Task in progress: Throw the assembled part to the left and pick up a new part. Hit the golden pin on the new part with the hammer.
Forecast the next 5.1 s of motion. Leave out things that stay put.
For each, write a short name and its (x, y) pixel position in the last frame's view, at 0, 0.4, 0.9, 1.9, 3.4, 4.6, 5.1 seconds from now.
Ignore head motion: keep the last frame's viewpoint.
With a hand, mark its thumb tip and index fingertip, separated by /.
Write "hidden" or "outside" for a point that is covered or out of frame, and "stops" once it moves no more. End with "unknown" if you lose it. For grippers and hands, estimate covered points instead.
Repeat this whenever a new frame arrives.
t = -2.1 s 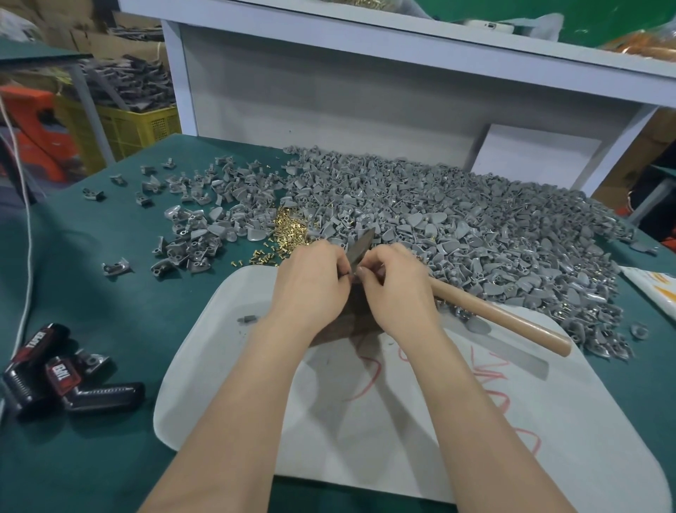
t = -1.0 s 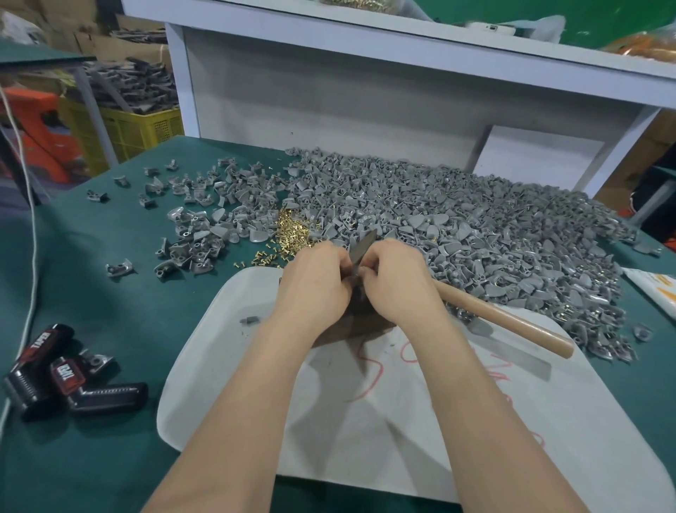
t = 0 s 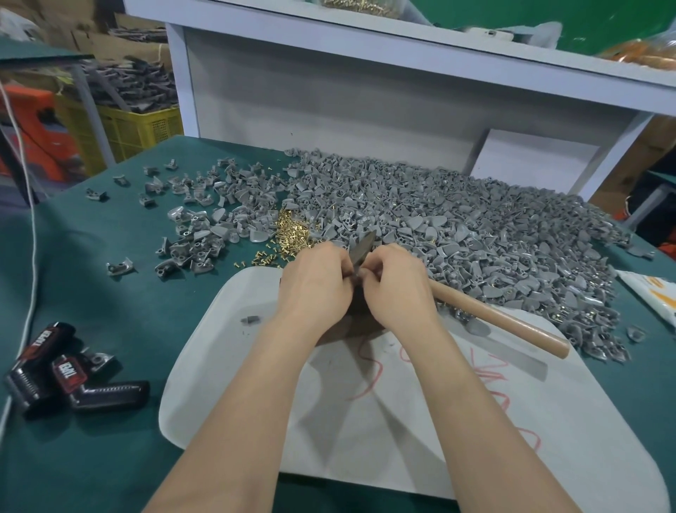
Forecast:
wooden-handled hammer: (454, 298) (454, 298) (454, 298) (437, 256) (414, 310) stops
small gray metal part: (356, 278) (357, 278) (363, 273) (353, 274) (358, 260) hidden hidden
left hand: (353, 272)/(352, 276) (352, 272)/(353, 276) (351, 271)/(351, 275) (343, 268)/(341, 274) (350, 254)/(356, 257) (258, 216)/(263, 206) (261, 213)/(260, 206)
right hand: (366, 266)/(362, 269) (366, 265)/(361, 269) (375, 254)/(363, 260) (423, 257)/(419, 206) (372, 250)/(373, 235) (273, 196)/(277, 179) (294, 254)/(292, 250)

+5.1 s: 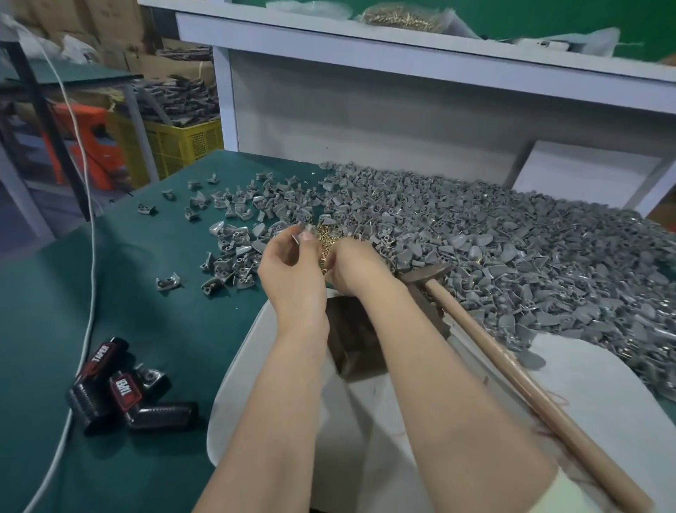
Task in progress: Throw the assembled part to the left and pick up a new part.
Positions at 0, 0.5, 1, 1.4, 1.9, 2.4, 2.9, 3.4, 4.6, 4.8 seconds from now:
wooden-handled hammer: (502, 360) (502, 360) (502, 360) (502, 360) (502, 360) (502, 360) (502, 360) (502, 360) (502, 360) (492, 343)
small gray metal part: (306, 233) (301, 229) (385, 236) (414, 267) (423, 267) (406, 299) (402, 298) (401, 298) (401, 299) (406, 300)
left hand: (306, 233)/(305, 225) (303, 228)/(299, 218) (372, 241)/(384, 210) (403, 268)/(413, 262) (431, 270)/(417, 264) (396, 291)/(397, 293) stops
right hand: (333, 271)/(331, 268) (303, 262)/(306, 271) (412, 249)/(401, 242) (436, 259)/(434, 251) (428, 266)/(423, 258) (423, 273)/(424, 272) (408, 290)/(406, 293) (408, 288)/(405, 294) (407, 288)/(402, 291) (447, 286)/(451, 287)

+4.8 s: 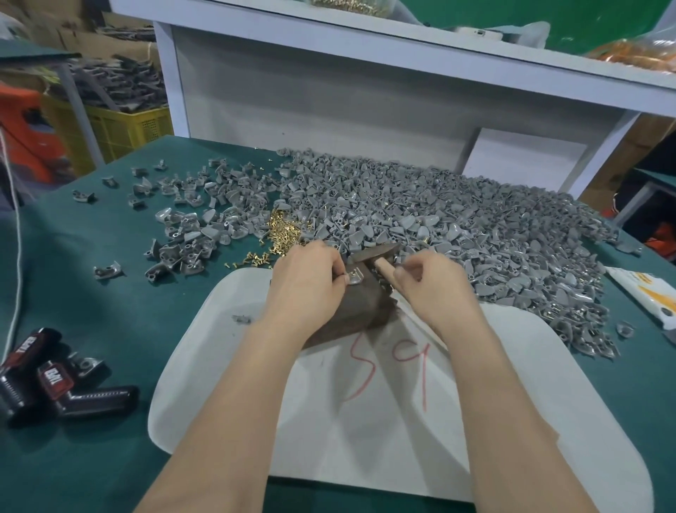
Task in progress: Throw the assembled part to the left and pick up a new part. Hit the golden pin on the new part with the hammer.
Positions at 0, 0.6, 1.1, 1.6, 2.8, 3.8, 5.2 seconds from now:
wooden-handled hammer: (412, 301) (410, 260) (400, 262) (403, 255) (431, 274) (431, 282) (441, 258)
small gray metal part: (354, 277) (347, 273) (346, 271) (345, 273) (366, 267) (363, 264) (368, 270)
left hand: (343, 269)/(343, 274) (337, 267)/(336, 273) (336, 267)/(334, 274) (335, 265)/(335, 271) (364, 256)/(369, 257) (367, 268)/(366, 259) (363, 267)/(369, 268)
right hand: (393, 262)/(398, 264) (400, 259)/(396, 230) (390, 259)/(383, 214) (398, 259)/(384, 226) (414, 270)/(402, 251) (411, 276)/(398, 256) (427, 256)/(413, 224)

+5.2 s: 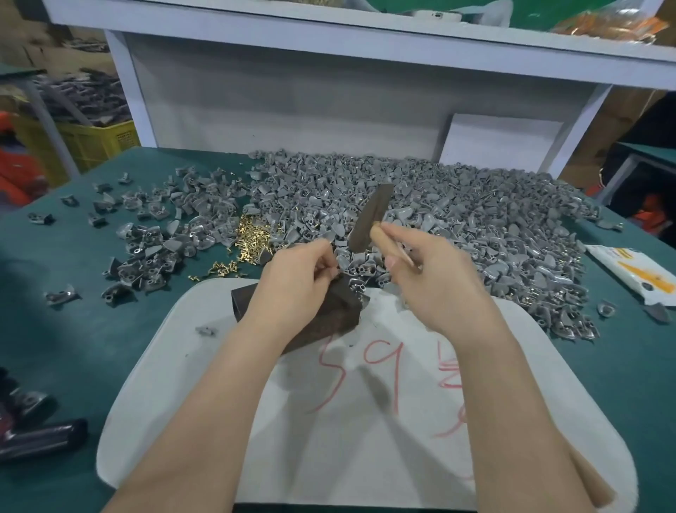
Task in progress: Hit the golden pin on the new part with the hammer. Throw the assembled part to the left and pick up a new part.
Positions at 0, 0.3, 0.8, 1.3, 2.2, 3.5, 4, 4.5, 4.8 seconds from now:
wooden-handled hammer: (397, 255) (400, 263) (392, 268) (404, 288) hidden (442, 345) (442, 345) (442, 345) (389, 285)
small gray metal part: hidden hidden hidden (197, 208) (282, 227) (314, 282) stops
left hand: (329, 269)/(335, 270) (328, 274)/(323, 280) (325, 275)/(324, 272) (192, 209)/(186, 211) (278, 232)/(273, 230) (315, 281)/(308, 282) (303, 282)/(305, 282) (314, 280)/(309, 284) (309, 278)/(306, 285)
right hand: (391, 253)/(375, 220) (395, 259)/(382, 233) (385, 266)/(382, 251) (355, 243)/(357, 230) (309, 221)/(308, 216) (321, 268)/(319, 268) (324, 270)/(313, 254) (341, 266)/(329, 265) (378, 280)/(394, 273)

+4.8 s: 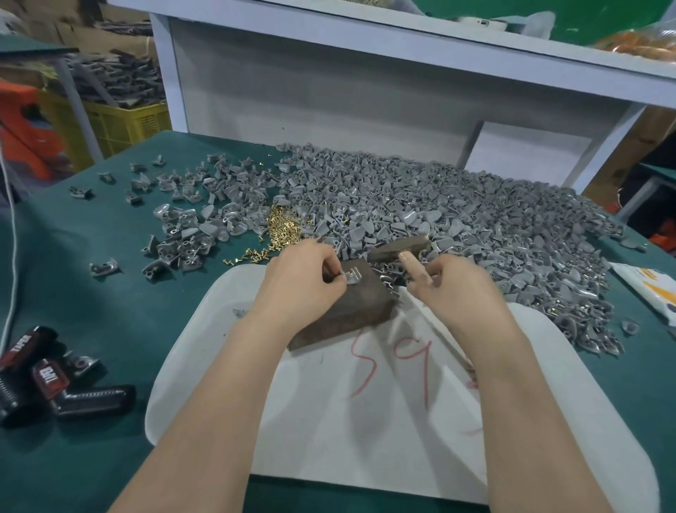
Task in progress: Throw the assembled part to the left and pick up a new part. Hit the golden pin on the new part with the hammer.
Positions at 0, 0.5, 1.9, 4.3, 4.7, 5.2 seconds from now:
wooden-handled hammer: (425, 283) (429, 268) (398, 270) (438, 329) stops
small gray metal part: (105, 269) (105, 269) (105, 269) (227, 210) (276, 205) (261, 201)
left hand: (345, 271)/(342, 277) (338, 268)/(336, 272) (337, 265)/(333, 269) (223, 185)/(222, 162) (255, 204)/(263, 201) (251, 197)/(253, 194)
right hand: (409, 279)/(424, 274) (414, 270)/(420, 258) (385, 261)/(362, 223) (244, 209)/(235, 210) (277, 214)/(281, 199) (256, 247)/(254, 245)

